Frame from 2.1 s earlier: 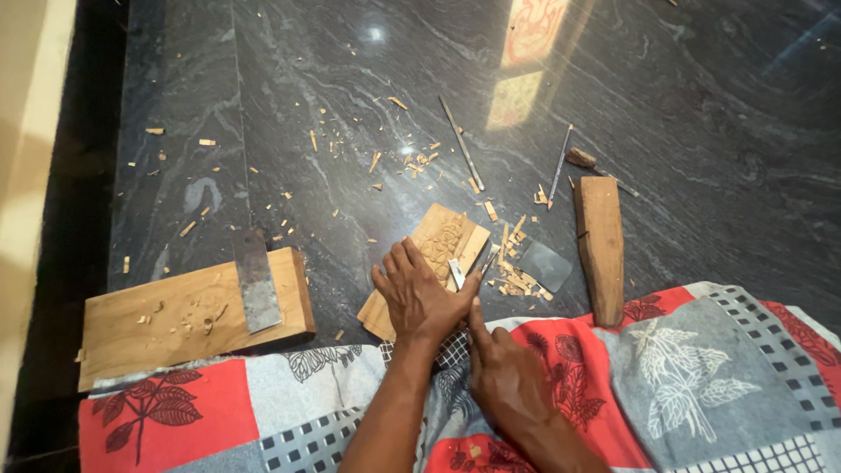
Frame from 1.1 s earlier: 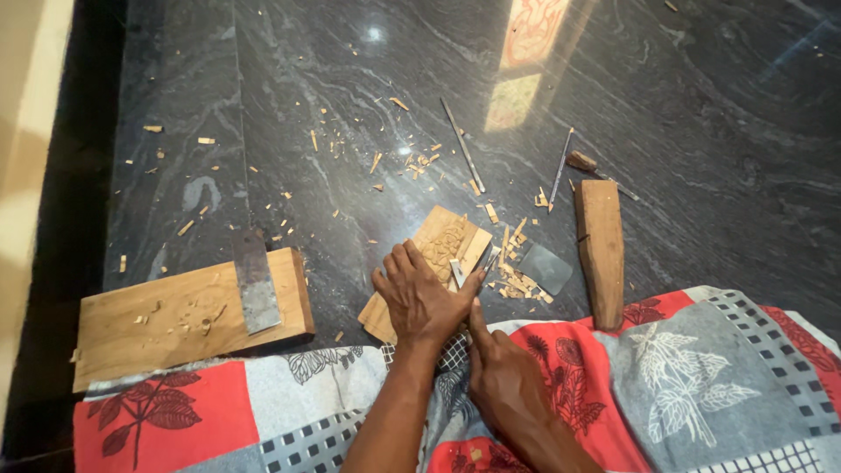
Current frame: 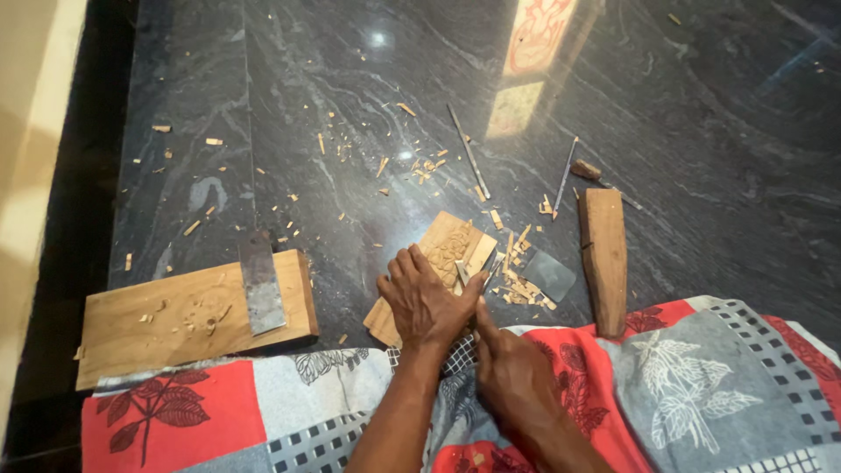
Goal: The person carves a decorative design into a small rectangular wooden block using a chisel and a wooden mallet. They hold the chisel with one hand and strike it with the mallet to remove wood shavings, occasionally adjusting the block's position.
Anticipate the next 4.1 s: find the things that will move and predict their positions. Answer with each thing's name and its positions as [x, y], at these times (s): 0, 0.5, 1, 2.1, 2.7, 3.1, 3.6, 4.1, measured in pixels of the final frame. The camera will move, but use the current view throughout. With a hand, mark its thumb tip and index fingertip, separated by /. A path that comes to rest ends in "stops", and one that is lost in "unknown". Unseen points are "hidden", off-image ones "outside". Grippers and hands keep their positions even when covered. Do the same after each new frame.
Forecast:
carved wooden block: [438, 269] [435, 275] [425, 275] [431, 278] [445, 294] [439, 283] [449, 285] [462, 276]
wooden-handled chisel: [467, 284] [467, 287] [466, 285] [465, 279] [474, 312] [521, 310] [498, 312] [502, 311]
left hand: [485, 279]/[412, 248] [483, 278]/[411, 246] [481, 274]/[412, 249] [482, 270]/[411, 249] [479, 269]/[412, 256] [438, 256]/[412, 247] [483, 281]/[409, 246] [458, 281]/[405, 241]
right hand: [483, 342]/[480, 304] [480, 346]/[479, 301] [477, 344]/[480, 297] [483, 328]/[476, 291] [483, 331]/[478, 304] [526, 319]/[530, 287] [501, 331]/[504, 293] [503, 336]/[505, 303]

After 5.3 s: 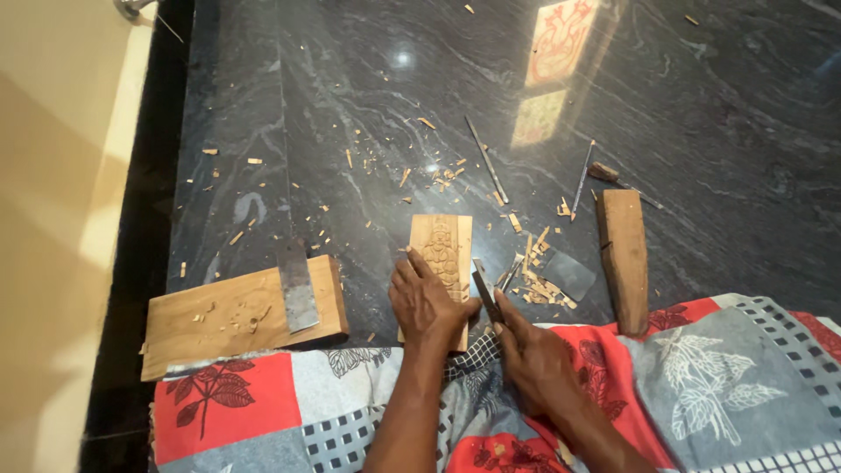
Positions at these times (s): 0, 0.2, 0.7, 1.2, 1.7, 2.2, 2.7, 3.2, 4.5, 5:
carved wooden block: [439, 273] [438, 274] [432, 276] [404, 300] [401, 317] stops
wooden-handled chisel: [493, 310] [492, 307] [502, 307] [509, 320] [532, 326] [536, 305] [511, 274] [685, 253] [753, 302] [753, 302]
small all-metal carving chisel: [510, 275] [510, 275] [510, 275] [510, 275] [510, 275] hidden hidden hidden [416, 253] [402, 255]
left hand: [477, 304]/[405, 249] [477, 304]/[406, 249] [452, 317]/[404, 244] [414, 295]/[400, 244] [381, 296]/[379, 234] [538, 359]/[542, 279] [482, 290]/[473, 220] [518, 299]/[518, 297] [429, 253]/[430, 254] [408, 255]/[408, 257]
right hand: [499, 329]/[498, 291] [499, 330]/[498, 292] [506, 323]/[509, 289] [512, 317]/[519, 284] [533, 305]/[532, 279] [559, 259]/[536, 261] [527, 212]/[508, 221] [667, 254]/[683, 254] [537, 261]/[534, 234] [633, 262]/[639, 248]

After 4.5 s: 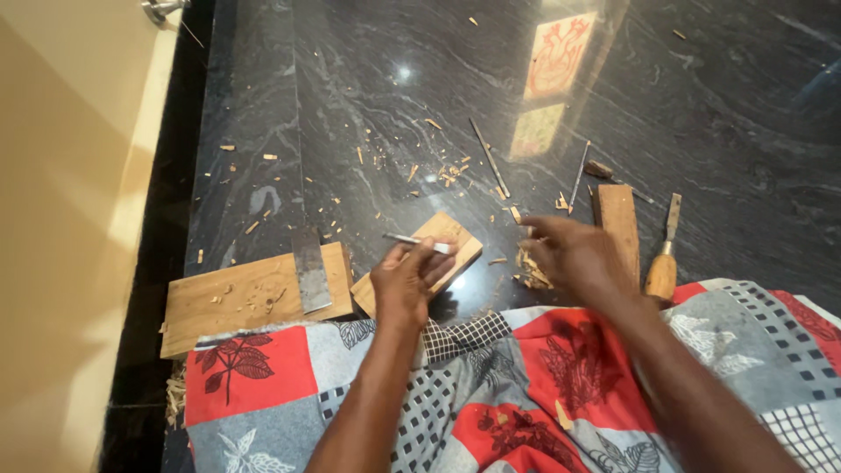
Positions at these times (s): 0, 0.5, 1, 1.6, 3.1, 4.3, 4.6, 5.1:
small all-metal carving chisel: [418, 242] [404, 245] [393, 245] [398, 241] [431, 254] [414, 248] [421, 250] [434, 251]
wooden club mallet: [619, 239] [619, 246] [618, 247] [619, 248] [481, 225] [550, 194] [544, 195] [495, 202]
left hand: [429, 241]/[430, 242] [410, 243]/[410, 246] [409, 240]/[404, 246] [416, 239]/[406, 232] [447, 255]/[436, 261] [429, 250]/[428, 249] [439, 251]/[434, 254] [443, 255]/[432, 260]
right hand: [531, 249]/[529, 224] [622, 255]/[628, 242] [614, 256]/[632, 241] [616, 255]/[631, 243] [518, 252]/[505, 203] [553, 252]/[582, 201] [547, 250]/[574, 199] [511, 254]/[518, 198]

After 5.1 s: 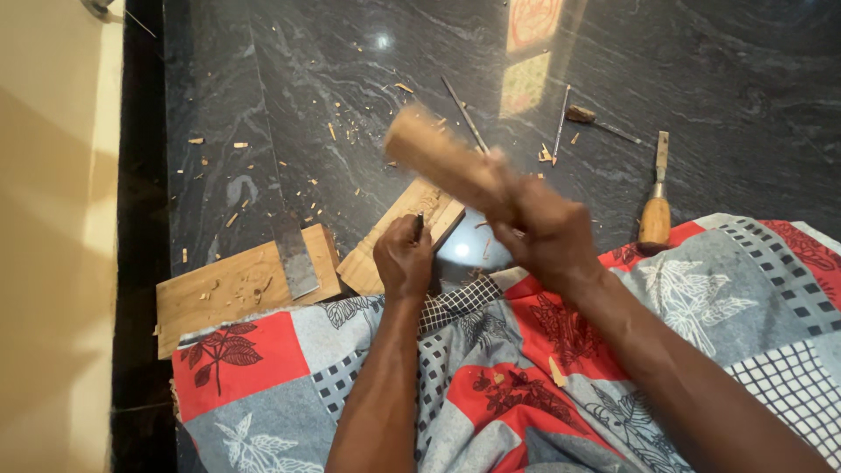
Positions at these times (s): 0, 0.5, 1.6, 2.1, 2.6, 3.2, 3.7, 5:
small all-metal carving chisel: [418, 226] [377, 227] [421, 226] [398, 222] [410, 226] [405, 223] [404, 219] [405, 212]
wooden club mallet: [455, 167] [477, 176] [453, 204] [503, 156] [448, 168] [481, 162] [500, 151] [509, 153]
left hand: [426, 229]/[416, 236] [399, 225]/[399, 226] [427, 230]/[421, 229] [418, 224]/[418, 222] [425, 227]/[415, 235] [422, 223]/[419, 220] [419, 218]/[421, 223] [422, 210]/[421, 218]
right hand: [489, 220]/[487, 160] [506, 228]/[509, 164] [488, 236]/[472, 184] [523, 212]/[539, 142] [481, 228]/[491, 157] [506, 217]/[513, 150] [522, 211]/[538, 138] [529, 209]/[545, 142]

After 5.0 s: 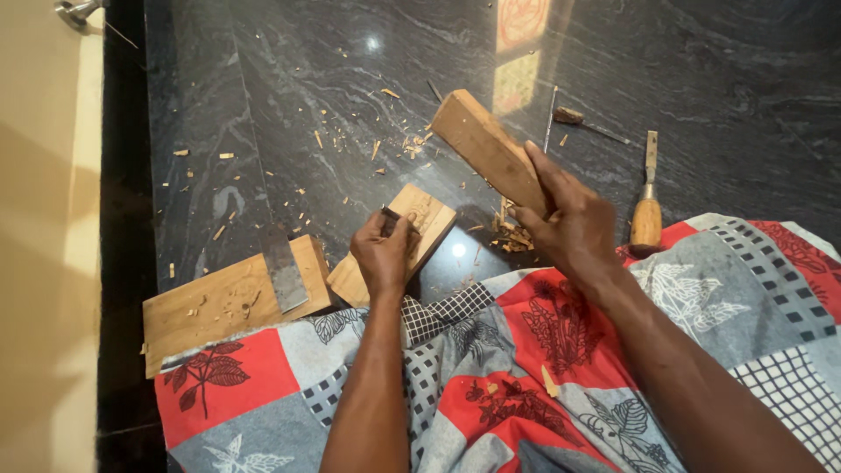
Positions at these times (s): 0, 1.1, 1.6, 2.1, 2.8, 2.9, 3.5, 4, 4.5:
small all-metal carving chisel: [392, 217] [394, 213] [393, 216] [406, 220] [388, 218] [393, 218] [372, 223] [405, 225] [383, 230]
wooden club mallet: [494, 155] [476, 162] [484, 155] [435, 197] [478, 155] [470, 155] [460, 162] [449, 165] [462, 166]
left hand: [409, 215]/[408, 223] [407, 216]/[406, 218] [410, 216]/[407, 224] [419, 218]/[405, 230] [403, 221]/[402, 223] [409, 223]/[408, 227] [388, 219]/[387, 221] [415, 228]/[407, 233] [398, 226]/[397, 224]
right hand: [516, 211]/[530, 143] [502, 218]/[508, 152] [509, 212]/[519, 142] [467, 225]/[455, 170] [507, 212]/[513, 143] [497, 213]/[508, 142] [491, 224]/[502, 152] [481, 226]/[493, 154] [491, 222]/[501, 151]

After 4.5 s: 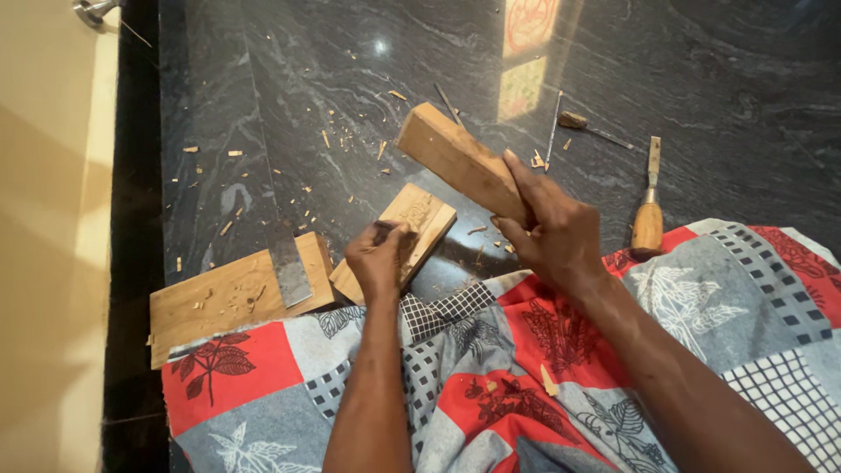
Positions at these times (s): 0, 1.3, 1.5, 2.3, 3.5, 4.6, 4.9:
small all-metal carving chisel: [388, 227] [380, 221] [394, 223] [376, 224] [386, 231] [410, 236] [363, 228]
wooden club mallet: [468, 164] [487, 158] [476, 162] [470, 166] [461, 190] [435, 214] [467, 188]
left hand: [402, 224]/[401, 222] [393, 222]/[394, 226] [408, 224]/[405, 232] [383, 216]/[380, 213] [402, 235]/[400, 233] [417, 234]/[406, 238] [370, 221]/[368, 224]
right hand: [495, 221]/[508, 151] [503, 219]/[522, 150] [498, 221]/[514, 153] [497, 224]/[507, 156] [484, 242]/[488, 179] [476, 252]/[456, 197] [491, 237]/[495, 172]

